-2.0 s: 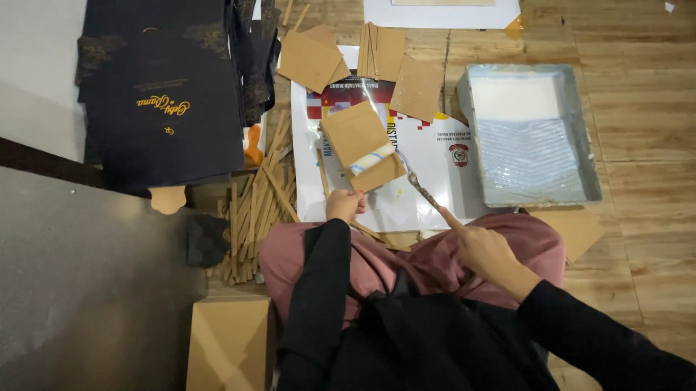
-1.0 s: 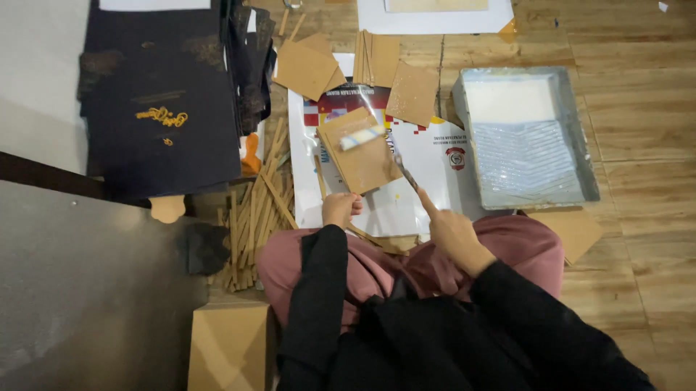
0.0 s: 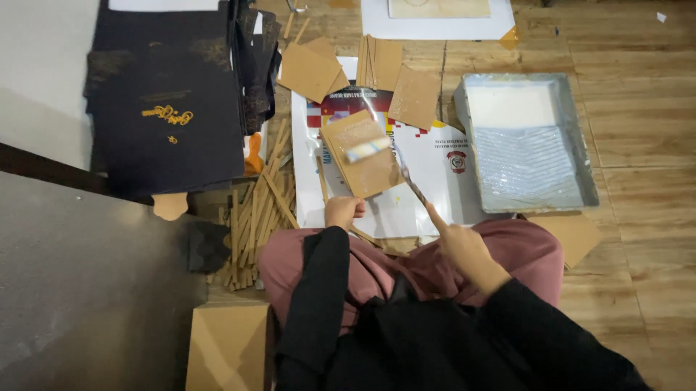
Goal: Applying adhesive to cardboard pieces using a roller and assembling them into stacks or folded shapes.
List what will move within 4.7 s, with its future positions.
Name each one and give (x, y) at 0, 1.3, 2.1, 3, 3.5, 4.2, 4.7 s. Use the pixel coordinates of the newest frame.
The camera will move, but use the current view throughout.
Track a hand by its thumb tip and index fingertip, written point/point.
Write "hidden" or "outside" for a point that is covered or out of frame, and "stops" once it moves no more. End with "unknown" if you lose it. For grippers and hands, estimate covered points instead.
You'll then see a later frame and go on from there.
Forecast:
paint roller with blue handle: (418, 192) (414, 206) (428, 210) (442, 211) (452, 234) (565, 203) (561, 194)
brown cardboard rectangle: (362, 154) (359, 153) (361, 154) (363, 154) (364, 159) (372, 163) (389, 156)
left hand: (358, 202)/(361, 203) (356, 203)/(361, 202) (312, 179)/(332, 193) (353, 196)/(352, 200) (354, 198)/(355, 204) (352, 199)/(355, 198) (363, 195)/(364, 193)
right hand: (447, 241)/(429, 205) (452, 253)/(430, 218) (471, 250)/(445, 217) (486, 257)/(464, 225) (498, 285)/(477, 251) (591, 233)/(600, 218) (439, 200)/(433, 192)

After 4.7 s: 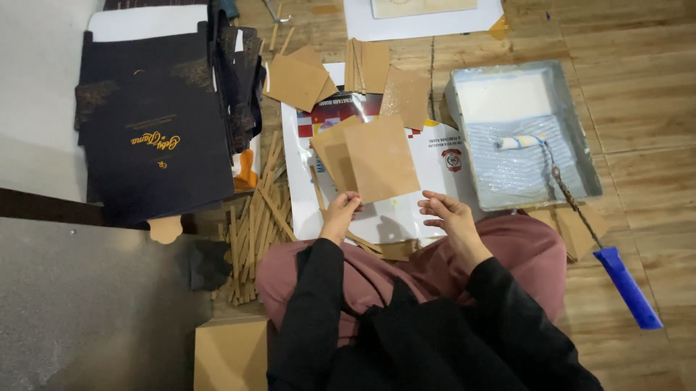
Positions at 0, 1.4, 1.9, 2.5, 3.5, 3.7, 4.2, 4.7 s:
brown cardboard rectangle: (382, 159) (346, 65) (307, 27) stops
brown cardboard rectangle: (315, 64) (315, 64) (321, 79) (329, 98) (439, 169) (472, 177) (488, 197) (480, 198)
thin paper strip: hidden hidden hidden hidden (416, 135) (457, 150) (480, 176) (467, 175)
left hand: (358, 199)/(360, 197) (309, 150)/(315, 145) (306, 148)/(318, 142) (307, 148)/(319, 141) (392, 176)/(377, 165) (448, 200)/(422, 186) (466, 209)/(470, 209) (466, 207)/(453, 202)
right hand: (432, 200)/(426, 193) (381, 89)/(379, 89) (329, 35)/(327, 34) (326, 77)/(328, 77) (500, 201)/(495, 202) (539, 219)/(534, 218) (556, 243)/(551, 238) (550, 242)/(544, 237)

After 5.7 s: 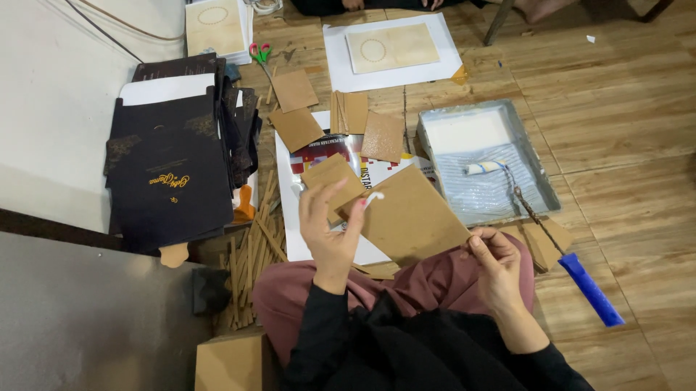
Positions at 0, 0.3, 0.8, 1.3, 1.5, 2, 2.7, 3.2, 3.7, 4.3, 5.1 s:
brown cardboard rectangle: (408, 215) (413, 221) (440, 200) (410, 206) (383, 205) (350, 199) (340, 200) (297, 191) (290, 193) (297, 199) hidden
thin paper strip: (370, 200) (375, 202) (323, 213) (263, 218) (265, 218) (260, 214) stops
brown cardboard rectangle: hidden hidden hidden hidden hidden hidden hidden (340, 177) (335, 177) (368, 169) (339, 183)
left hand: (364, 198)/(346, 182) (376, 204)/(375, 193) (316, 197)/(314, 196) (287, 217)/(287, 218) (303, 213)/(298, 218) (325, 215)/(318, 208) (328, 220)/(320, 213) (285, 212)/(277, 206) (281, 211)/(274, 206) (294, 215)/(285, 210) (317, 213)/(314, 208)
right hand: (472, 237)/(472, 235) (477, 238)/(478, 235) (511, 226)/(508, 224) (460, 230)/(458, 230) (424, 224)/(423, 226) (385, 211)/(388, 210) (381, 216)/(378, 215) (328, 223)/(354, 183) (330, 224)/(355, 182) (349, 200)/(391, 171) (328, 228)/(358, 184)

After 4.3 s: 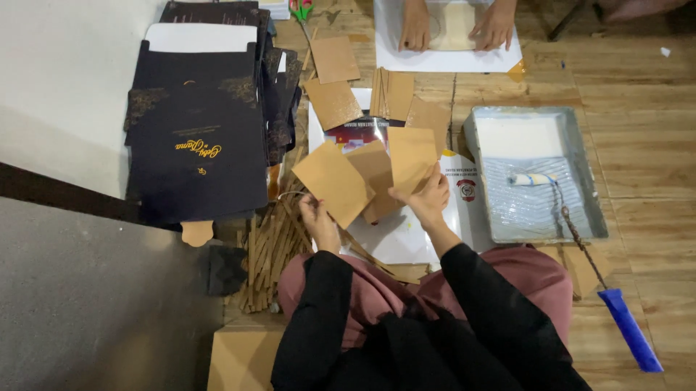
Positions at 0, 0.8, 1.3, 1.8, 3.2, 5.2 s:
brown cardboard rectangle: (413, 160) (378, 170) (368, 170) (370, 169) (382, 173) (382, 173)
left hand: (327, 199)/(318, 192) (348, 197)/(343, 191) (355, 183)/(347, 179) (393, 201)/(341, 172) (357, 190)/(338, 200) (300, 204)/(331, 189)
right hand: (388, 191)/(437, 165) (360, 218)/(399, 174) (369, 194)/(403, 161) (388, 155)/(395, 143) (435, 190)/(442, 178) outside

